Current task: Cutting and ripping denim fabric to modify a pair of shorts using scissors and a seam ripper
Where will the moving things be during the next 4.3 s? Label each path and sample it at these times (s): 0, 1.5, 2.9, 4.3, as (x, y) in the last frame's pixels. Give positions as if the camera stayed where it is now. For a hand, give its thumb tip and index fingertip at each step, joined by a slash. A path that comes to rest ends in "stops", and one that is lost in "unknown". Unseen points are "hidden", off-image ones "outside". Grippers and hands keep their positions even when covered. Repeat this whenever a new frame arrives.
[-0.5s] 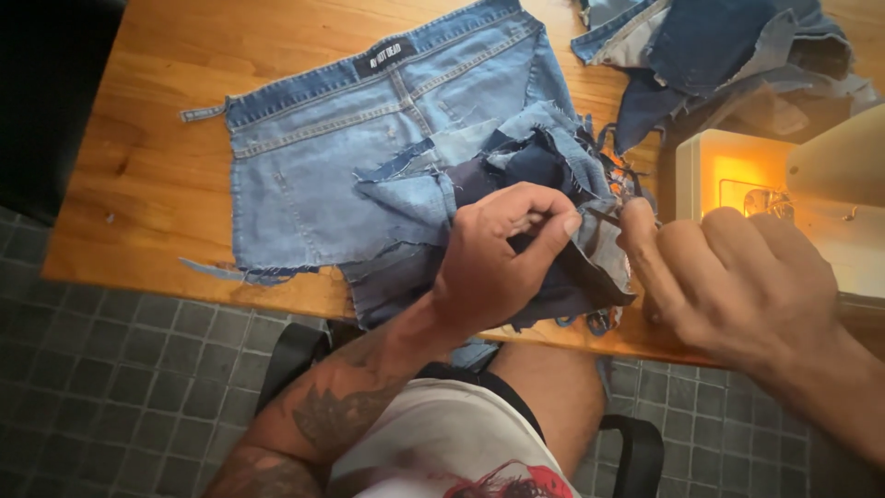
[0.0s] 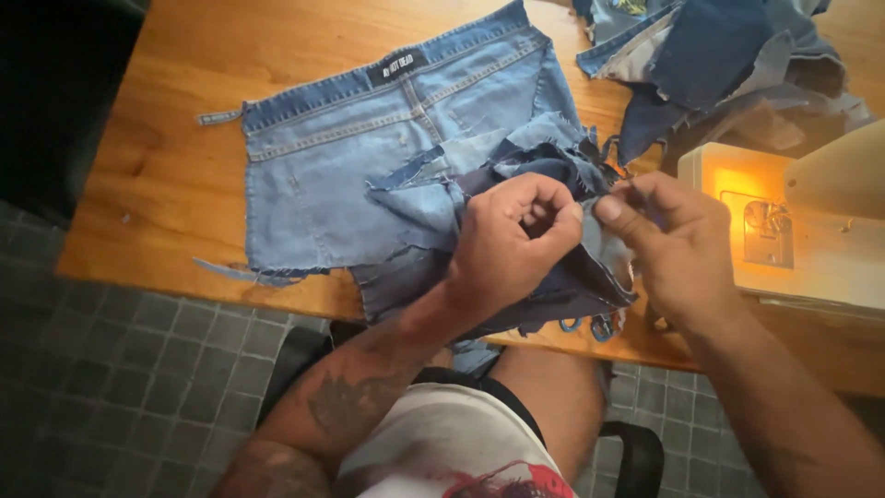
dark and light patchwork denim piece: (519, 232) (516, 231) (528, 250) (532, 233)
left hand: (572, 209)/(568, 220) (580, 213)/(580, 222) (600, 224)/(641, 176) (604, 209)/(601, 194)
right hand: (599, 203)/(609, 209) (600, 254)/(631, 222) (629, 246)/(640, 234) (637, 226)/(621, 226)

